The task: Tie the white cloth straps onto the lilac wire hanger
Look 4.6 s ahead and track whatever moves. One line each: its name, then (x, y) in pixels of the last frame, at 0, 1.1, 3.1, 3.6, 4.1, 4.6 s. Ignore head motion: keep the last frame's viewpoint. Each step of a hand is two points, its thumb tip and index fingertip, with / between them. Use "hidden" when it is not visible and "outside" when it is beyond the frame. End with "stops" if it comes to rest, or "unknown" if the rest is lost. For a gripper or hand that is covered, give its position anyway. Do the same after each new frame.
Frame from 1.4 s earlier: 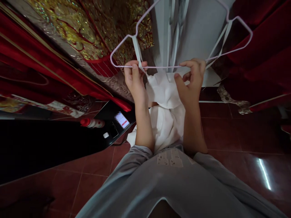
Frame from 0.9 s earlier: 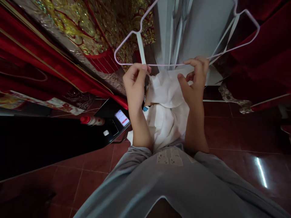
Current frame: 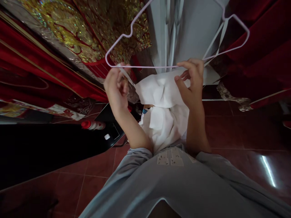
lilac wire hanger: (178, 35) (176, 34) hidden (191, 31) (195, 31) (194, 33)
left hand: (113, 67)/(124, 66) (140, 64)/(147, 67) (114, 76)/(115, 72) (135, 59)/(130, 40) (140, 50)/(133, 48) (142, 61)/(126, 50)
right hand: (178, 78)/(177, 66) (200, 70)/(205, 59) unknown

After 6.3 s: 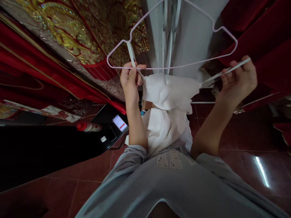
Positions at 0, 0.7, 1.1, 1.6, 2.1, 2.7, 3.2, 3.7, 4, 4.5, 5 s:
lilac wire hanger: (173, 38) (170, 39) (170, 37) (170, 37) (174, 35) (175, 35) (175, 39) (180, 45) (179, 43) (171, 41) (167, 39)
left hand: (134, 63)/(135, 66) (133, 63)/(136, 66) (133, 65)/(136, 67) (133, 65)/(136, 66) (133, 66)/(136, 67) (135, 65)/(137, 68) (137, 66)/(140, 68) (142, 74)/(146, 80) (111, 45)/(131, 34) (123, 65)/(131, 63) (126, 60)/(136, 68)
right hand: (238, 71)/(241, 58) (232, 71)/(227, 74) (245, 54)/(236, 65) (246, 35)/(246, 39) unknown

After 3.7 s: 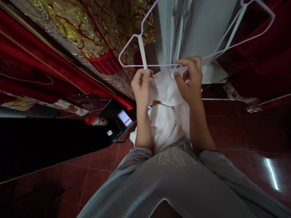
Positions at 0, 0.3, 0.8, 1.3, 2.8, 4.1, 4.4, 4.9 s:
lilac wire hanger: (193, 31) (193, 28) (183, 27) (177, 25) (201, 22) (205, 13) (199, 17) (181, 21)
white strappy dress: (167, 107) (169, 105) (169, 106) (172, 106) (170, 106) (175, 100) (174, 101) (167, 96)
left hand: (147, 67)/(152, 73) (114, 33)/(136, 19) (127, 58)/(136, 54) (131, 52)/(142, 60) (126, 71)/(125, 61) (136, 54)/(128, 47) (143, 69)/(138, 73) (151, 52)/(154, 58)
right hand: (176, 74)/(175, 63) (178, 73)/(176, 63) (170, 75)/(169, 61) (222, 48)/(223, 38) (213, 46)/(213, 39) (210, 46)/(214, 37) (202, 50)/(206, 42) (196, 49)/(195, 44)

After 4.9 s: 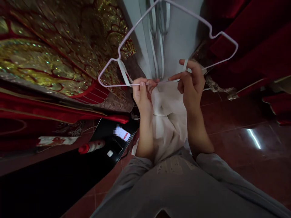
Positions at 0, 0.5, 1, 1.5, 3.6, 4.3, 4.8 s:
lilac wire hanger: (166, 47) (168, 48) (166, 50) (168, 51) (165, 41) (166, 42) (158, 41)
white strappy dress: (167, 116) (179, 113) (178, 115) (179, 116) (171, 124) (175, 124) (171, 124)
left hand: (142, 78)/(145, 82) (145, 79)/(148, 85) (143, 79)/(147, 85) (145, 77)/(147, 85) (153, 131)/(136, 117) (144, 102)/(147, 104) (120, 89)/(118, 83)
right hand: (185, 71)/(182, 65) (251, 55)/(264, 40) (208, 50)/(220, 35) (211, 58)/(210, 45) (228, 46)/(205, 52) (203, 62)/(195, 68) (192, 70)/(205, 62)

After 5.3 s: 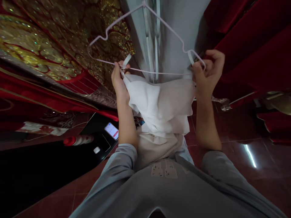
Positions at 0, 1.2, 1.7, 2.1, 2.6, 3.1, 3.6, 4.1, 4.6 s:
lilac wire hanger: (145, 45) (151, 49) (153, 48) (155, 46) (162, 45) (160, 48) (155, 50) (154, 50) (147, 47)
white strappy dress: (161, 116) (163, 118) (163, 122) (159, 124) (155, 125) (154, 125) (155, 124) (155, 124) (156, 122)
left hand: (113, 65)/(123, 64) (119, 75)/(131, 83) (123, 76)/(135, 82) (125, 77)/(136, 82) (106, 90)/(107, 89) (88, 84)/(91, 70) (101, 55)/(111, 47) (99, 83)/(96, 79) (109, 76)/(120, 79)
right hand: (186, 63)/(183, 62) (228, 38)/(240, 15) (201, 56)/(219, 24) (158, 78)/(152, 67) (162, 79)/(160, 60) (162, 80)/(162, 56) (159, 80)/(158, 58) (157, 79)/(158, 56) (193, 54)/(186, 33)

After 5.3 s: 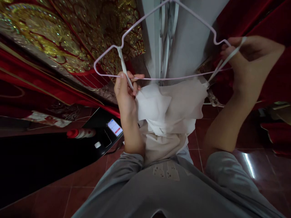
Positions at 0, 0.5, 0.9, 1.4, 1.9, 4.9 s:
lilac wire hanger: (168, 47) (171, 49) (171, 49) (172, 48) (170, 49) (176, 50)
white strappy dress: (166, 119) (167, 122) (164, 121) (161, 118) (159, 119) (160, 121)
left hand: (121, 70)/(131, 80) (125, 73)/(136, 82) (147, 89)/(140, 83) (133, 91)/(129, 89) (138, 92)/(134, 86) unknown
right hand: (224, 52)/(227, 45) (212, 62)/(218, 52) (170, 92)/(169, 78) (172, 90)/(170, 77) (170, 89)/(168, 78) (179, 77)/(172, 66)

